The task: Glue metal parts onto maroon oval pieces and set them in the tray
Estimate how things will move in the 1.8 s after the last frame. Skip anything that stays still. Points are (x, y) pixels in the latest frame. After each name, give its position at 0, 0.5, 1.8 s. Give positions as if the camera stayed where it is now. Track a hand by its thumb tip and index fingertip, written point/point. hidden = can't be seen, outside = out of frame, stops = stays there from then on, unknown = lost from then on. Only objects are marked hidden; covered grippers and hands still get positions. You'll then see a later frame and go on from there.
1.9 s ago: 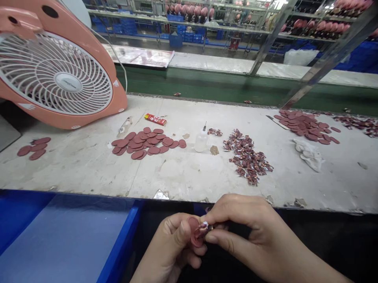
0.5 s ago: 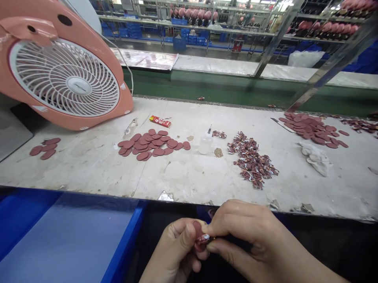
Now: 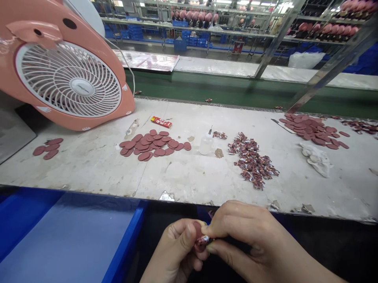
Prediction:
maroon oval piece: (198, 235) (196, 233) (173, 228)
small painted metal figurine part: (205, 240) (202, 237) (182, 227)
left hand: (199, 223)/(206, 237) (196, 219)/(204, 235) (169, 209)/(183, 224)
right hand: (212, 243)/(209, 251) (209, 240)/(206, 248) (187, 239)/(178, 229)

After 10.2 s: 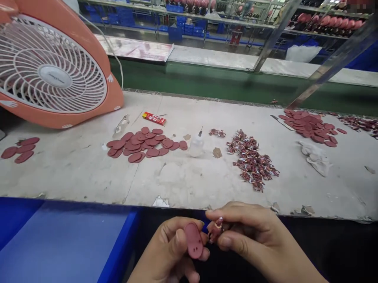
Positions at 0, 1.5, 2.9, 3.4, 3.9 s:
maroon oval piece: (193, 240) (199, 252) hidden hidden (187, 256)
small painted metal figurine part: (216, 230) (209, 248) hidden hidden (193, 258)
left hand: (186, 229)/(199, 239) (198, 237)/(208, 251) unknown
right hand: (218, 242)/(208, 219) (216, 255)/(209, 255) unknown

